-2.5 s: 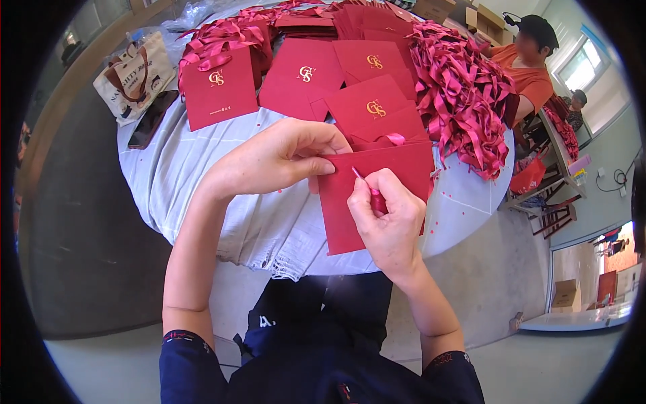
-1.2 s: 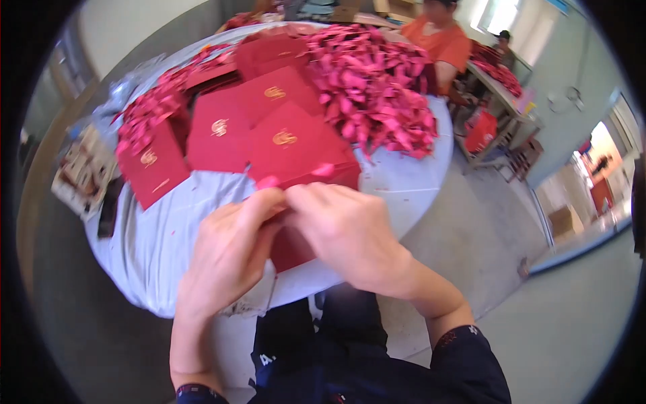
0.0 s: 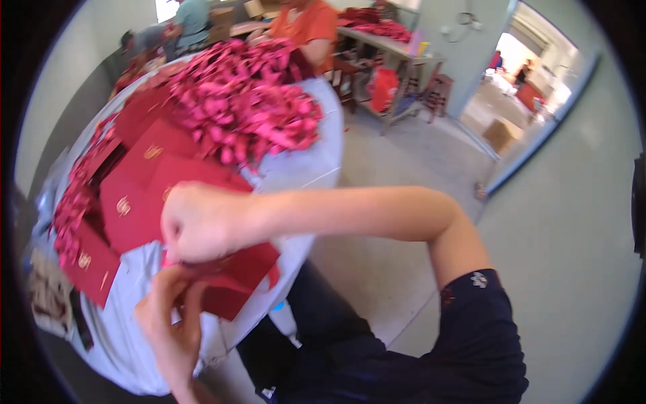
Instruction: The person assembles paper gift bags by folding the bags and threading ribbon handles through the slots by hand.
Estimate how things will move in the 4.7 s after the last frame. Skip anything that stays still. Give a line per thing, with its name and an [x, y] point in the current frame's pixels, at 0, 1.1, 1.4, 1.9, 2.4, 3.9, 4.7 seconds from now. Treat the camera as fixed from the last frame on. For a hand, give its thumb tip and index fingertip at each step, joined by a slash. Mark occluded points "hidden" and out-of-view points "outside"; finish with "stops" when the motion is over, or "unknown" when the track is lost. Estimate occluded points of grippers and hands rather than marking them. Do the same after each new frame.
red paper gift bag with gold logo: [230, 275] [231, 270] [202, 282] [192, 269] [177, 263] [188, 273] [190, 275]
pink satin ribbon handle: [207, 271] [188, 273] [177, 278] [178, 283] [192, 278] [209, 297] [212, 294]
left hand: [196, 283]/[183, 274] [202, 292]/[190, 271] [167, 283]/[157, 269] [147, 276]/[142, 265] [135, 280]/[132, 269] [166, 243]/[167, 231] [165, 247]/[170, 236]
right hand: [180, 250]/[185, 252] [107, 201]/[116, 202] [177, 289]/[178, 258] [209, 291]/[207, 282] [259, 273]/[258, 262] [197, 251]/[196, 261] [192, 254]/[203, 261]

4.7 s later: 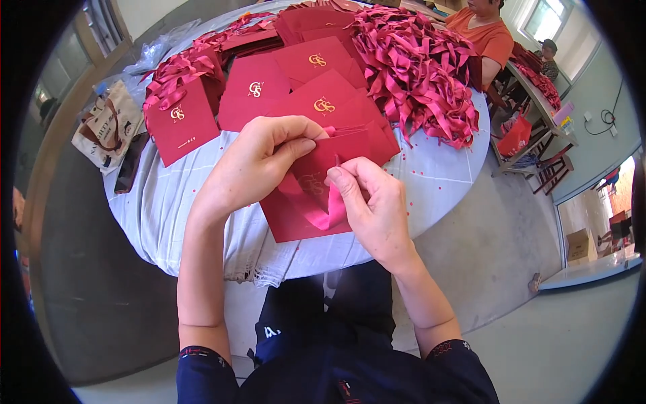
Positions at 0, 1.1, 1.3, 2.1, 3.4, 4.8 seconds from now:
red paper gift bag with gold logo: [315, 187] [345, 190] [353, 195] [355, 188] [352, 187] [349, 187]
pink satin ribbon handle: [325, 218] [356, 215] [359, 209] [358, 157] [367, 142] [342, 137]
left hand: [310, 145]/[318, 140] [338, 181]/[360, 157] [333, 179]/[357, 158] [340, 184]/[350, 160] [348, 205]/[354, 189] [357, 203]/[353, 201]
right hand: [334, 170]/[337, 183] [351, 172]/[349, 183] [354, 176]/[364, 177] [369, 179]/[368, 166] [372, 168]/[351, 150] [350, 158]/[348, 156]

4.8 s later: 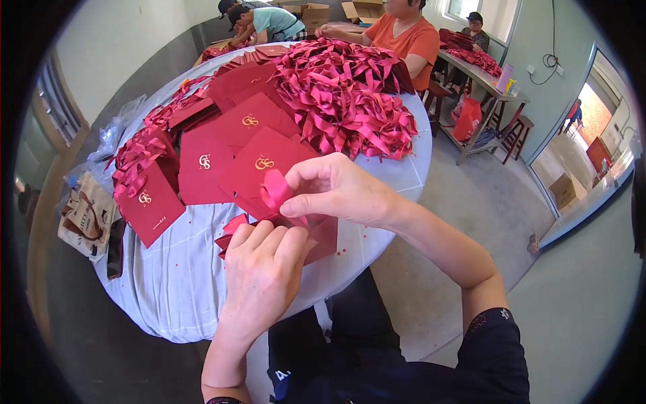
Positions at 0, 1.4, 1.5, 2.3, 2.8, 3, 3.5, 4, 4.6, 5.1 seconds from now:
red paper gift bag with gold logo: [293, 234] [297, 239] [307, 234] [284, 234] [292, 264] [288, 267] [295, 279] [303, 281] stops
pink satin ribbon handle: [275, 194] [289, 183] [301, 180] [284, 220] [285, 240] [281, 238] [282, 246] [296, 239] [297, 241] [302, 241]
left hand: [306, 244]/[299, 244] [292, 236]/[284, 237] [293, 233]/[285, 236] [226, 214]/[230, 211] [247, 220]/[266, 227] [251, 211]/[263, 204] [233, 193]/[248, 189] [282, 258]/[278, 227] [301, 277]/[289, 242] [295, 252]/[290, 246]
right hand: [285, 210]/[285, 208] [286, 136]/[295, 137] [290, 132]/[302, 137] [308, 183]/[303, 189] [298, 206]/[296, 202] [292, 212]/[290, 210] [290, 227]/[290, 219] [298, 226]/[293, 220] [299, 223]/[304, 218] [316, 239]/[308, 233]

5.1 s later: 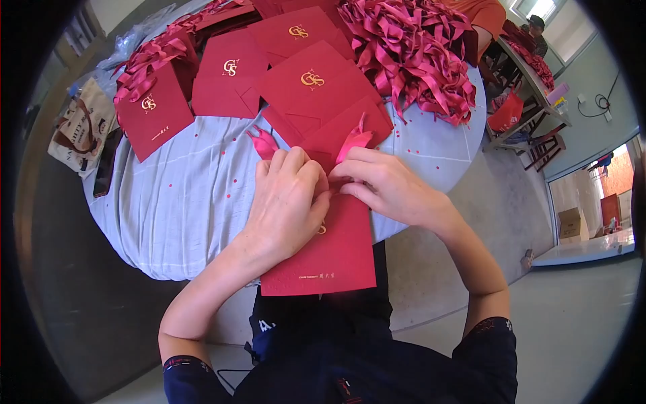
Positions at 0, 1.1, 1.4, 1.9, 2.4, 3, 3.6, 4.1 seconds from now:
pink satin ribbon handle: [331, 184] [326, 188] [327, 189] [322, 196] [310, 195] [300, 190] [312, 177] [339, 171]
left hand: [318, 194]/[315, 187] [322, 197]/[317, 194] [320, 197]/[319, 195] [309, 202]/[313, 201] [319, 197]/[308, 193] [309, 193]/[297, 191] [304, 193]/[304, 192] [309, 198]/[321, 194]
right hand: [347, 186]/[340, 176] [338, 173]/[351, 172] [337, 177]/[351, 174] [337, 197]/[349, 181] [329, 182]/[342, 172] [322, 178]/[336, 171] [328, 173]/[334, 171] [358, 169]/[353, 167]

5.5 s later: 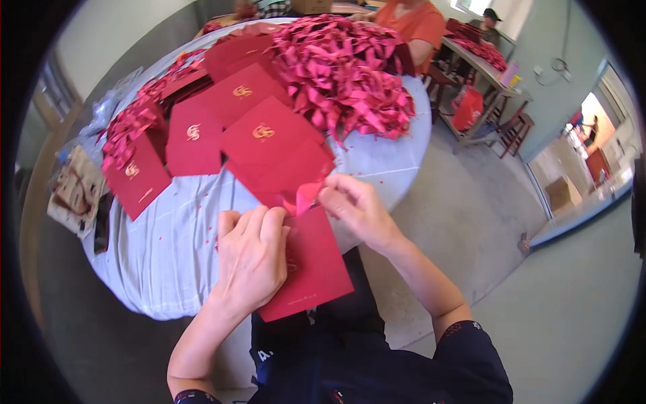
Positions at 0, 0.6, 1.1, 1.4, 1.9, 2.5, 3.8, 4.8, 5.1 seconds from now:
red paper gift bag with gold logo: [295, 259] [295, 239] [286, 237] [289, 230] [287, 233] [288, 232] [270, 236] [272, 248] [269, 248]
pink satin ribbon handle: [301, 200] [278, 186] [281, 182] [294, 198] [303, 174] [308, 175] [272, 197] [274, 208] [273, 209]
left hand: [284, 230]/[284, 221] [263, 213]/[264, 198] [264, 227]/[261, 213] [280, 228]/[281, 204] [282, 226]/[271, 159] [281, 222]/[261, 157] [258, 208]/[253, 201] stops
right hand: [318, 193]/[313, 197] [287, 205]/[299, 193] [285, 196]/[304, 196] [306, 201]/[303, 193] [303, 166]/[288, 164] [326, 121]/[313, 119] [278, 176]/[274, 186] [281, 187]/[281, 192] [278, 186]/[279, 191]

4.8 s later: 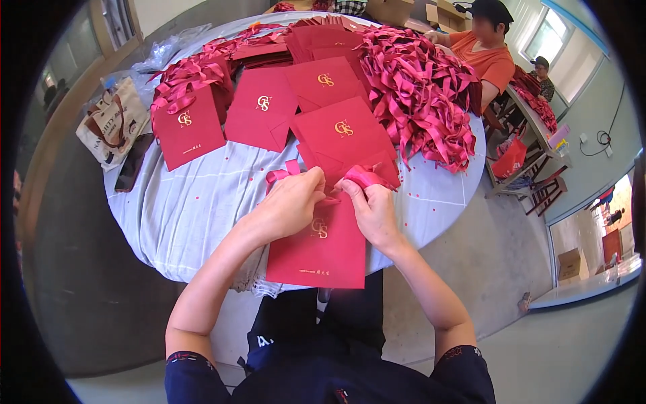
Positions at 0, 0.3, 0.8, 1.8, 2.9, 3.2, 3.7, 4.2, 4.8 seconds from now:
red paper gift bag with gold logo: [318, 239] [316, 239] [320, 236] [336, 245] [295, 216] [203, 149] [193, 138] stops
pink satin ribbon handle: [327, 200] [325, 200] [325, 198] [337, 208] [303, 183] [184, 121] [183, 110] stops
flat red paper gift bag with gold logo: [347, 146] [347, 146] [347, 146] [347, 146] [347, 146] [347, 146] [347, 146] [348, 156] [341, 159]
left hand: [319, 194]/[314, 190] [315, 193]/[313, 190] [291, 199]/[288, 191] [319, 216]/[323, 202] [259, 177]/[274, 156] [146, 106]/[165, 94] [162, 150]/[151, 137] [315, 173]/[321, 144] [307, 156]/[303, 146]
right hand: [344, 182]/[340, 187] [343, 181]/[339, 186] [359, 178]/[348, 188] [298, 180]/[305, 177] [350, 155]/[334, 158] [227, 78]/[222, 79] [275, 135]/[273, 137] [395, 176]/[401, 169] [378, 186]/[390, 179]

